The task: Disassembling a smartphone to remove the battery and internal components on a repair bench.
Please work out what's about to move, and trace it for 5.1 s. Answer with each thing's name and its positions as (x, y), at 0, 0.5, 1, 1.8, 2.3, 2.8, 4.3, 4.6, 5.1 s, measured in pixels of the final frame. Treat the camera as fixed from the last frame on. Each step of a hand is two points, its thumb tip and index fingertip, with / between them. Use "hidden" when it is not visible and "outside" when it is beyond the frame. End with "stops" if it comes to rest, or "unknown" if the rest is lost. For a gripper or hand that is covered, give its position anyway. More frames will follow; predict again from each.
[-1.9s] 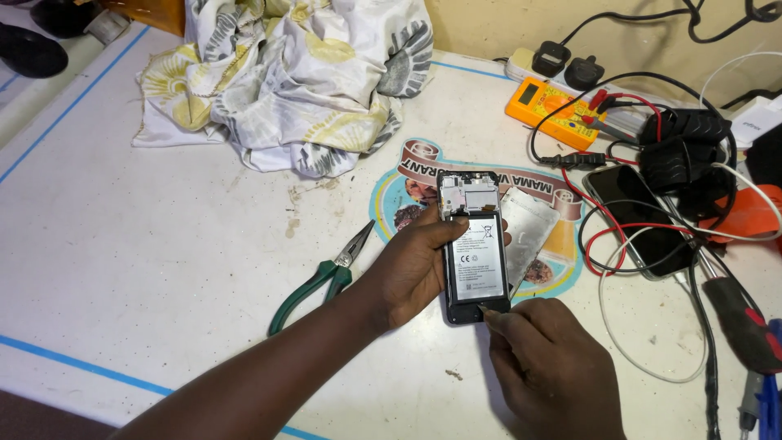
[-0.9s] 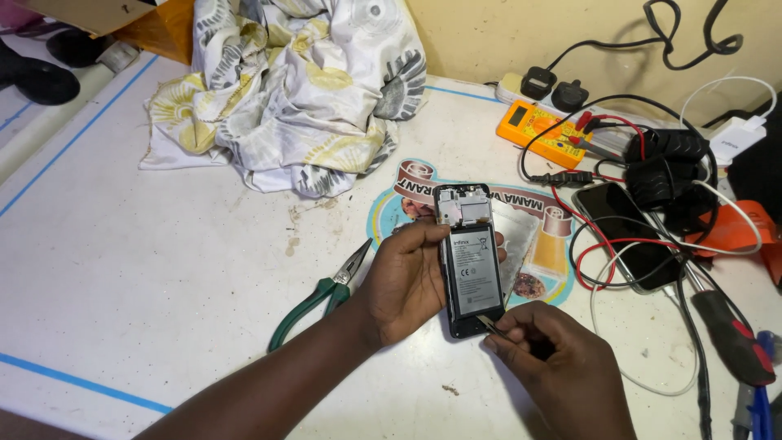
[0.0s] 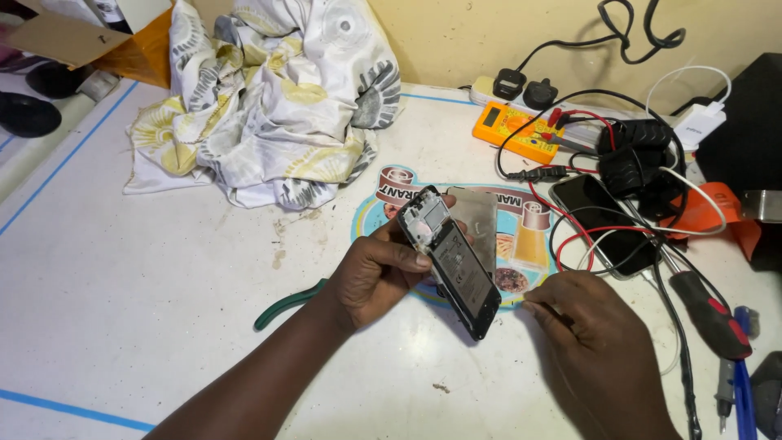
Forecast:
opened smartphone frame: (450, 262) (456, 259) (457, 259) (459, 260) (464, 257) (472, 254) (477, 260) stops
flat phone battery: (462, 269) (470, 268) (472, 267) (474, 267) (480, 267) (492, 262) (500, 266) stops
phone screen panel with silver back and flex cable: (474, 226) (473, 215) (470, 212) (470, 211) (458, 199) (436, 198) (405, 231) (398, 239) (398, 235)
thin metal pry tool: (528, 303) (488, 314) (496, 316) (491, 319) (514, 347) (513, 307) (511, 300) (512, 295) (514, 292)
left hand: (426, 264)/(450, 202) (438, 280)/(454, 202) (441, 284)/(454, 204) (445, 286)/(458, 203) (458, 295)/(464, 204) (478, 286)/(461, 224) (490, 298)/(461, 236) stops
right hand: (537, 311)/(528, 308) (503, 326)/(498, 321) (508, 328)/(509, 333) (503, 332)/(501, 334) (498, 332)/(496, 324) (514, 315)/(518, 318) (519, 309)/(522, 308) (527, 305)/(527, 301) (530, 304)/(527, 292)

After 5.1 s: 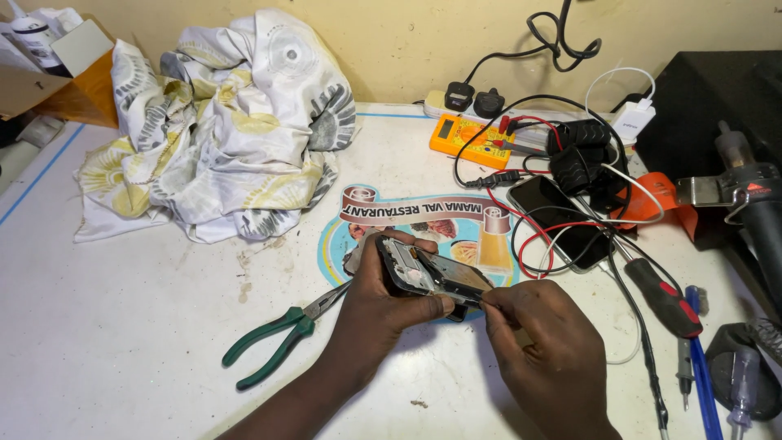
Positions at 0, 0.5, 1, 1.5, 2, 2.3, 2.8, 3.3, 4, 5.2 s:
opened smartphone frame: (434, 273) (435, 279) (442, 284) (438, 284) (439, 285) (437, 280) (430, 267) (429, 265) (448, 295) (431, 276)
flat phone battery: (457, 274) (462, 281) (468, 283) (466, 285) (465, 283) (462, 280) (455, 269) (453, 268) (468, 303) (448, 285)
phone screen panel with silver back and flex cable: (358, 254) (366, 264) (371, 267) (366, 265) (368, 265) (366, 262) (434, 304) (431, 302) (442, 338) (423, 320)
thin metal pry tool: (477, 297) (469, 299) (471, 307) (475, 318) (477, 303) (475, 313) (489, 303) (490, 302) (527, 271) hidden
left hand: (454, 307)/(421, 252) (462, 318)/(426, 260) (469, 324)/(440, 260) (464, 328)/(431, 262) (466, 328)/(434, 261) (462, 322)/(435, 258) (433, 288)/(407, 228) (426, 275)/(412, 227) (445, 302)/(442, 255) (430, 281)/(428, 231)
right hand: (493, 307)/(489, 295) (490, 309)/(487, 301) (479, 319)/(482, 312) (486, 317)/(485, 320) (491, 316)/(493, 316) (487, 321)/(486, 316) (499, 315)/(498, 311) (503, 315)/(500, 312) (535, 287)/(534, 282) (478, 325)/(461, 283)

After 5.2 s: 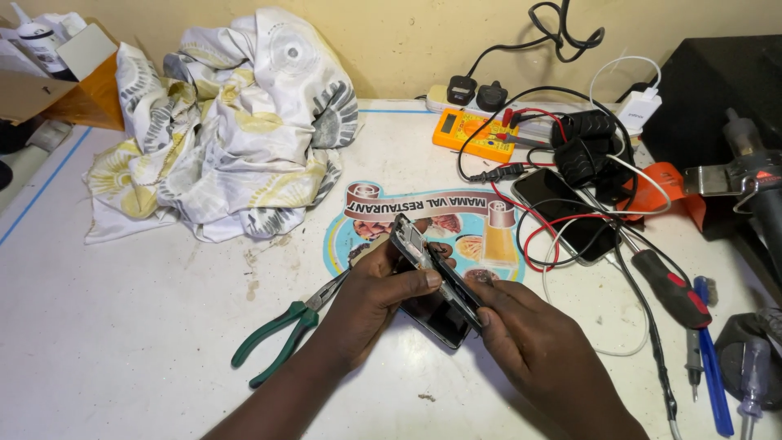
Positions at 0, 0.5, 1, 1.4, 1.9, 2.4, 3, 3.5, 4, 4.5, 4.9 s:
opened smartphone frame: (437, 271) (436, 275) (435, 275) (434, 277) (438, 284) (440, 290) (435, 296) (431, 298) (428, 299) (438, 312) (436, 315)
flat phone battery: (455, 280) (455, 282) (455, 282) (456, 280) (461, 278) (470, 277) (480, 276) (483, 276) (482, 277) (490, 296) (491, 299)
phone screen panel with silver back and flex cable: (430, 315) (429, 317) (428, 319) (427, 319) (428, 319) (429, 326) (421, 333) (419, 336) (417, 339) (415, 343) hidden
left hand: (436, 277)/(433, 227) (435, 277)/(433, 228) (434, 281)/(433, 249) (432, 280)/(436, 229) (434, 283)/(440, 238) (427, 286)/(440, 228) (412, 298)/(428, 264) (405, 297)/(380, 287) (404, 296)/(398, 283) (421, 312)/(457, 247) (423, 309)/(456, 249)
right hand: (485, 320)/(468, 278) (485, 317)/(472, 280) (487, 317)/(473, 279) (487, 316)/(474, 282) (494, 314)/(479, 283) (509, 304)/(493, 292) (523, 289)/(503, 322) (527, 277)/(491, 294) (523, 279)/(490, 290) (508, 285)/(499, 279) (511, 285)/(496, 284)

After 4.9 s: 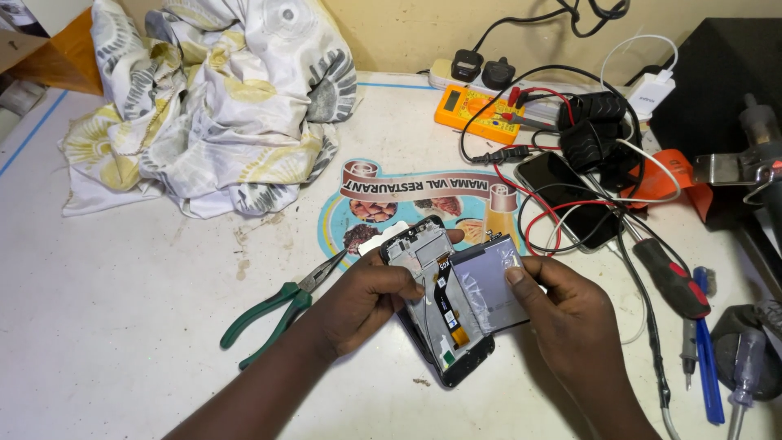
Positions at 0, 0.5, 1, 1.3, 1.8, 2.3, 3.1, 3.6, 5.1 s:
opened smartphone frame: (435, 301) (433, 298) (429, 292) (426, 293) (433, 302) (420, 293) (417, 296) (419, 297) (424, 295)
flat phone battery: (491, 286) (487, 286) (485, 283) (483, 283) (489, 289) (536, 274) (521, 257) (585, 297) (431, 178)
phone screen panel with silver back and flex cable: hidden hidden hidden hidden (410, 336) (400, 329) hidden hidden (397, 318)
left hand: (422, 295)/(457, 233) (418, 287)/(454, 232) (413, 274)/(430, 264) (409, 270)/(422, 260) (440, 260)/(457, 242) (424, 245)/(441, 243) (415, 245)/(388, 237) (423, 249)/(391, 240) (413, 243)/(419, 243)
right hand: (513, 272)/(496, 270) (513, 280)/(496, 264) (512, 293)/(496, 261) (509, 299)/(495, 258) (493, 284)/(486, 259) (541, 261)/(535, 240) (538, 261)/(532, 242) (582, 269)/(580, 267) (440, 250)/(435, 229)

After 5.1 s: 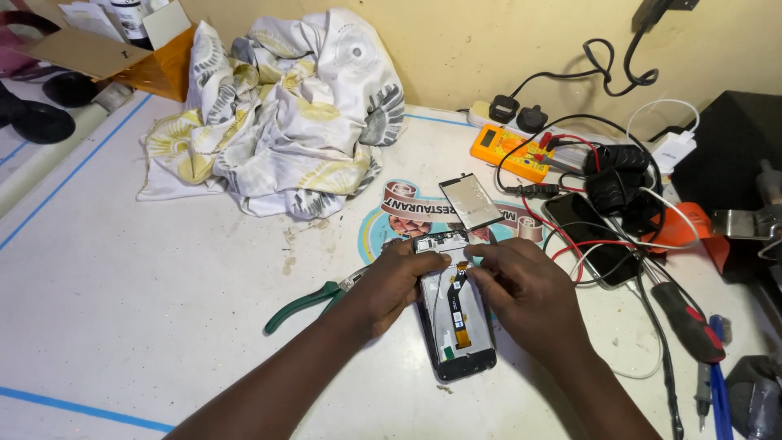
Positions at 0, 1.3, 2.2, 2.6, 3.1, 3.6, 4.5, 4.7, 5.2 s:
opened smartphone frame: (453, 306) (438, 269) (435, 264) (418, 265) (398, 258) (411, 242) (409, 240) (410, 237) (437, 231)
phone screen panel with silver back and flex cable: (426, 324) (412, 294) (452, 263) (471, 248) (428, 327) (444, 297) (447, 298) (450, 298) (483, 295)
thin metal pry tool: hidden (487, 333) (479, 283) (477, 265) (456, 305) (457, 298) (482, 281) (485, 276) (494, 259)
left hand: (449, 256)/(451, 258) (428, 226)/(428, 219) (419, 212)/(427, 210) (414, 210)/(430, 212) (394, 199)/(411, 222) (440, 242)/(432, 194) (431, 220)/(422, 207) (434, 211)/(421, 194) (438, 234)/(398, 182)
right hand: (474, 264)/(471, 245) (494, 372)/(493, 380) (475, 301)/(458, 281) (472, 295)/(455, 267) (450, 340)/(434, 316) (475, 323)/(448, 303) (476, 313)/(462, 288) (473, 308)/(461, 281) (496, 310)/(474, 277)

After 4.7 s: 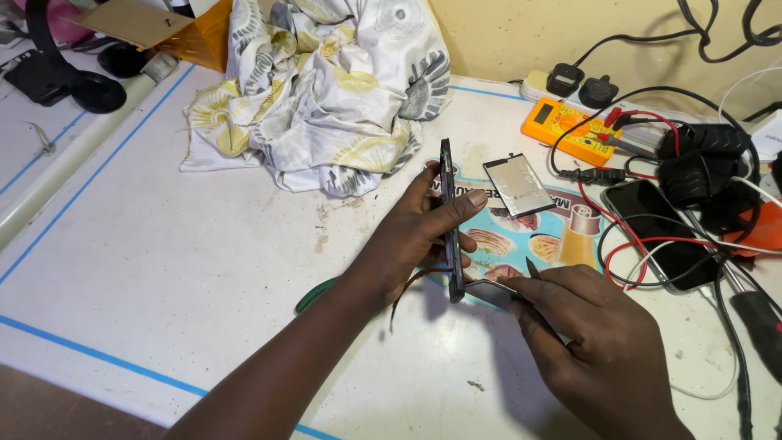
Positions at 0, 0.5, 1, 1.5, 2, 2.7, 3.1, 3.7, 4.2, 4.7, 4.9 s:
opened smartphone frame: (451, 221) (481, 217) (501, 215) (485, 226) (423, 238) (472, 213) (480, 252) (494, 245) (493, 259) (506, 244) (483, 258)
phone screen panel with silver back and flex cable: (491, 291) (530, 290) (575, 311) (573, 271) (519, 287) (516, 284) (514, 283) (531, 231) (522, 234) (536, 200) (514, 230)
thin metal pry tool: (534, 270) (546, 252) (568, 259) (585, 253) (546, 259) (537, 264) hidden hidden hidden hidden hidden
left hand: (480, 195)/(466, 175) (483, 220)/(441, 160) (483, 230)/(487, 161) (468, 248)/(484, 207) (386, 178)/(425, 234) (453, 212)/(456, 197) (474, 240)/(490, 224) (494, 235)/(481, 224) (483, 243)/(476, 229) (499, 250)/(504, 215) (501, 243)/(514, 227)
right hand: (517, 305)/(506, 274) (544, 308)/(521, 271) (549, 295)/(543, 288) (559, 288)/(558, 280) (510, 306)/(514, 274) (521, 303)/(517, 278) (544, 305)/(504, 299) (534, 296)/(525, 284) (565, 266)/(543, 253) (537, 272)/(524, 244) (524, 277)/(510, 252)

